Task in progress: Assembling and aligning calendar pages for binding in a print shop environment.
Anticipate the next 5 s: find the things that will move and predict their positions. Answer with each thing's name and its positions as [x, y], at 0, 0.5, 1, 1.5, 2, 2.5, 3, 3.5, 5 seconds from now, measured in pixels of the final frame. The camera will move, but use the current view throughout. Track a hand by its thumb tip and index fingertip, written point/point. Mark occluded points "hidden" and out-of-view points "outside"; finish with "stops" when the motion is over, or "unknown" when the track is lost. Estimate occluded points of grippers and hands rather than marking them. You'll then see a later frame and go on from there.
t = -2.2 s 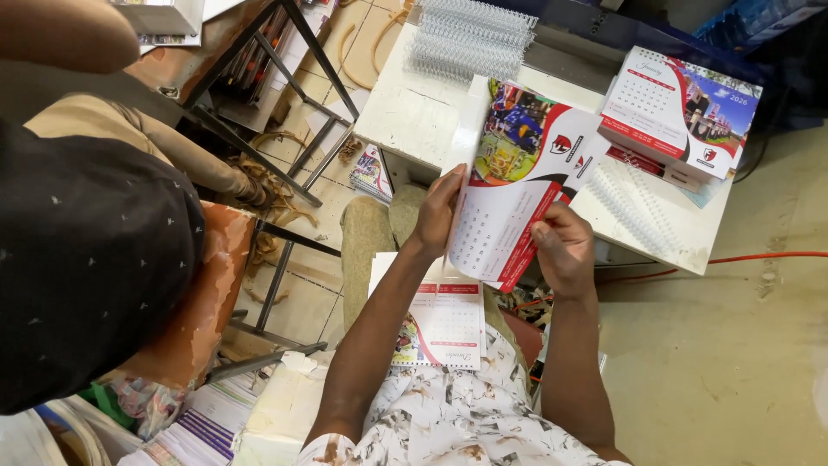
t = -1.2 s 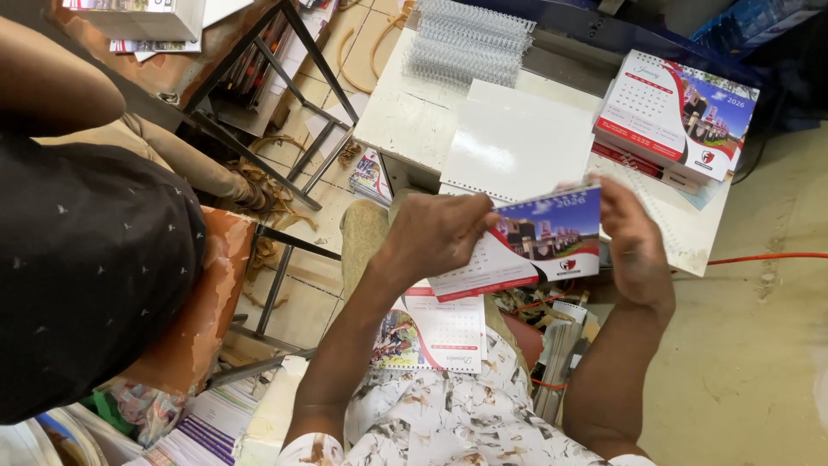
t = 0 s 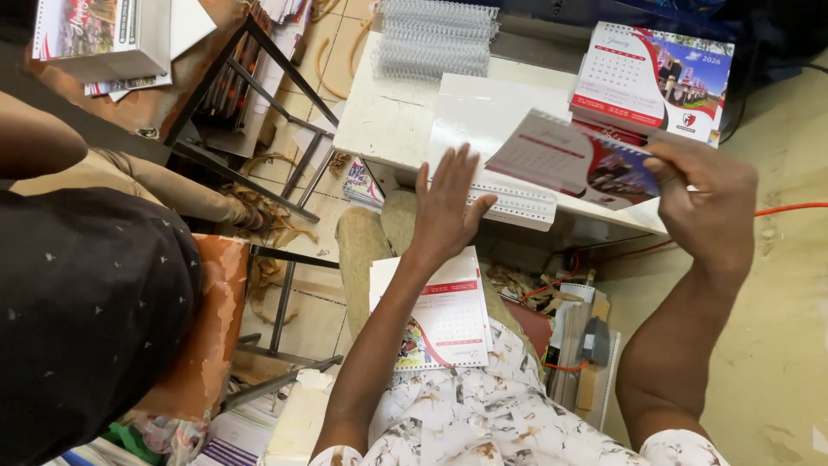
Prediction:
set of printed calendar pages: [578, 160] [492, 202] [506, 241] [521, 161] [526, 158] [519, 162] [484, 181] [492, 186] [496, 184]
white punched backing board: [495, 140] [495, 178] [505, 217] [530, 140] [532, 128] [523, 131] [481, 163] [490, 170] [491, 166]
white wire binding coil: hidden hidden hidden hidden hidden hidden hidden [727, 114] [514, 241]
left hand: [492, 197]/[476, 152] [403, 215]/[415, 213] [457, 252]/[458, 226] [473, 154]/[465, 133] [475, 177]/[466, 146] [475, 175]/[459, 149] [442, 221]/[446, 224] [452, 223]/[456, 226] [459, 241]/[455, 219]
right hand: [649, 155]/[646, 146] [534, 238]/[513, 240] [558, 238]/[546, 235] [570, 161]/[592, 123] [569, 155]/[575, 135] [579, 141]/[577, 127] [644, 176]/[652, 170] [693, 159]/[700, 170] [476, 244]/[496, 268]

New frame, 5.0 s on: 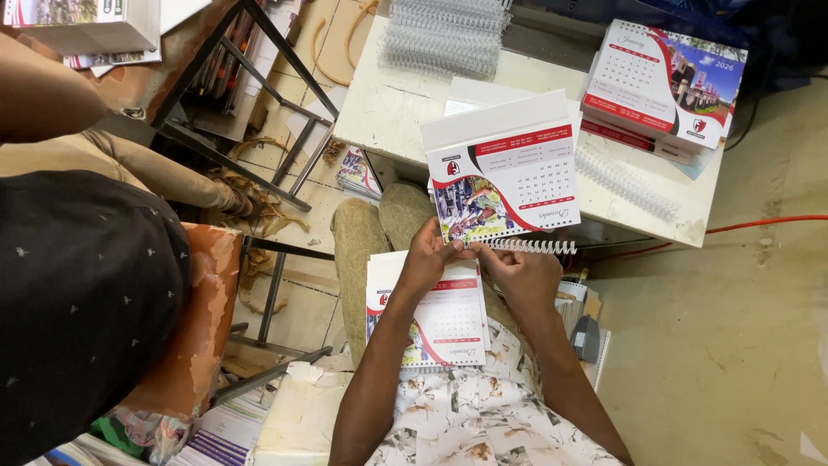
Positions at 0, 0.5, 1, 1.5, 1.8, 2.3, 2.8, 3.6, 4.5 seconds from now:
set of printed calendar pages: [505, 185] [502, 187] [499, 186] [495, 191] [496, 192] [494, 195] [493, 193] [446, 306] [452, 318]
white punched backing board: [501, 167] [500, 167] [496, 168] [494, 172] [496, 174] [495, 177] [494, 175] [452, 285] [484, 264]
white wire binding coil: [521, 245] [519, 237] [515, 236] [495, 240] [494, 241] [491, 245] [494, 243] [433, 358] hidden
left hand: [465, 242]/[461, 220] [466, 251]/[462, 247] [470, 245]/[463, 250] [451, 236]/[447, 242] [451, 237]/[444, 245] [449, 237]/[442, 242] [455, 235]/[446, 217] [404, 336]/[376, 292] [647, 158]/[684, 116]
right hand: [482, 247]/[501, 272] [474, 246]/[485, 267] [482, 244]/[483, 254] [525, 227]/[522, 244] [509, 236]/[505, 252] [548, 236]/[543, 238] [541, 233]/[537, 260] [500, 278]/[495, 269] [578, 276]/[566, 264]

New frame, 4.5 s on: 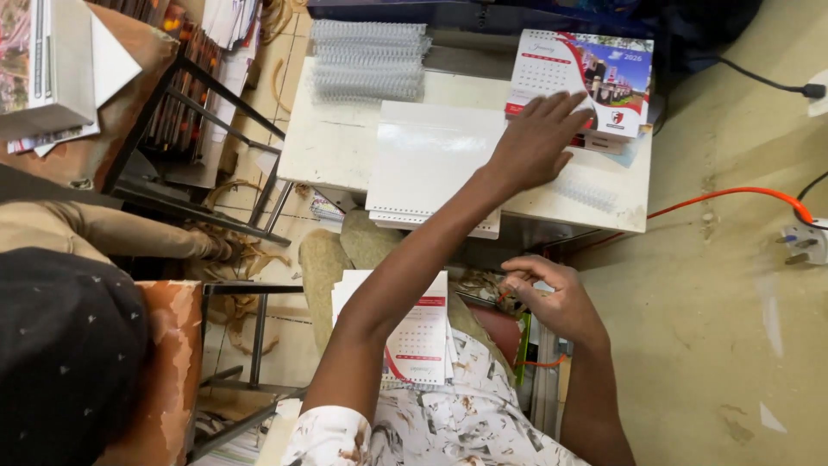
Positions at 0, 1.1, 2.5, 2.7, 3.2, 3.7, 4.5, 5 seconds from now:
set of printed calendar pages: [581, 82] [583, 84] [624, 20] outside [533, 36] [611, 44] [593, 65] [604, 53]
left hand: [571, 155]/[593, 112] [565, 76]/[580, 95] [536, 24]/outside [527, 14]/outside [460, 86]/[489, 64] [549, 66]/[584, 46] [530, 77]/[542, 88] [533, 74]/[548, 83]
right hand: [511, 280]/[503, 269] [570, 174]/[567, 170] [620, 73]/[615, 72] [571, 100]/[574, 107] [581, 113]/[581, 93] [594, 125]/[610, 117] [595, 118]/[588, 106] [618, 98]/[599, 106]

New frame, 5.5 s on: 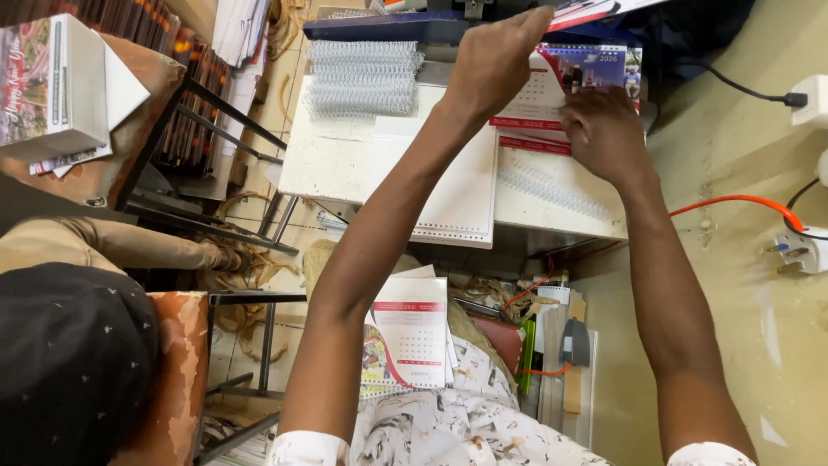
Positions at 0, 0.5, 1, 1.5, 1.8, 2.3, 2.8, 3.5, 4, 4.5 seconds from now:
set of printed calendar pages: [589, 10] [455, 146] [445, 146] [444, 160] [443, 167] [425, 181] [464, 184] [420, 261] [442, 189] [448, 186]
white punched backing board: [437, 179] [437, 179] [437, 179] [437, 179] [437, 179] [437, 179] [430, 218] [423, 242] [447, 173] [452, 161]
left hand: [536, 39]/[547, 14] [446, 203]/[449, 183] [367, 160]/[366, 146] [394, 178]/[376, 142] [386, 169]/[387, 154] [397, 181]/[400, 182] [419, 289]/[424, 261] [375, 289]/[386, 280] [403, 200]/[385, 173] [406, 211]/[393, 194]
right hand: [577, 122]/[573, 132] [599, 122]/[505, 124] [478, 163]/[481, 141] [473, 180]/[488, 129] [489, 161]/[498, 129] [466, 188]/[470, 174] [487, 203]/[487, 213] [469, 249]/[472, 215] [494, 189]/[500, 152] [490, 185]/[490, 167]

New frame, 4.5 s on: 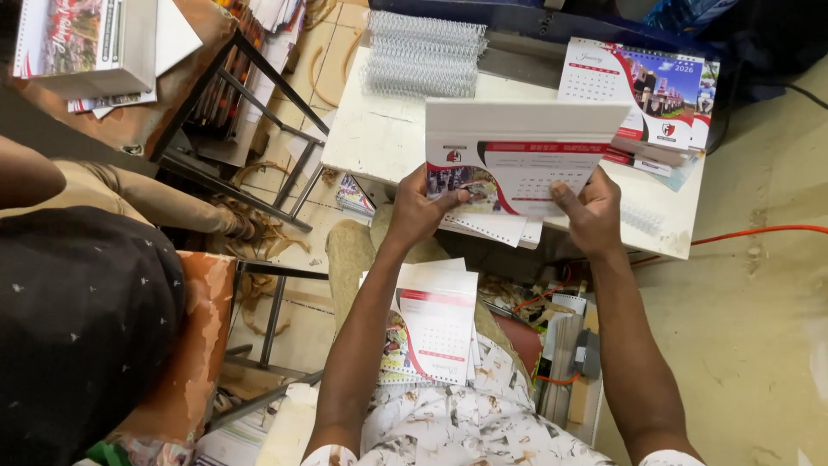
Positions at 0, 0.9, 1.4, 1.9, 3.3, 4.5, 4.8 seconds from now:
set of printed calendar pages: [512, 177] [462, 207] [471, 216] stops
white punched backing board: [517, 153] [458, 190] [469, 201] stops
white wire binding coil: hidden [586, 193] [591, 184] [591, 182] [613, 186] [597, 172] [601, 175]
left hand: [467, 198]/[453, 179] [417, 246]/[421, 241] [425, 248]/[428, 246] [427, 246]/[433, 243] [427, 245]/[434, 238] [430, 245]/[433, 233] [427, 243]/[431, 241]
right hand: [557, 181]/[557, 163] [595, 201]/[609, 179] [617, 187]/[620, 188] [627, 181]/[615, 180] [629, 206]/[637, 162] [613, 196]/[627, 190] [621, 204]/[619, 181]

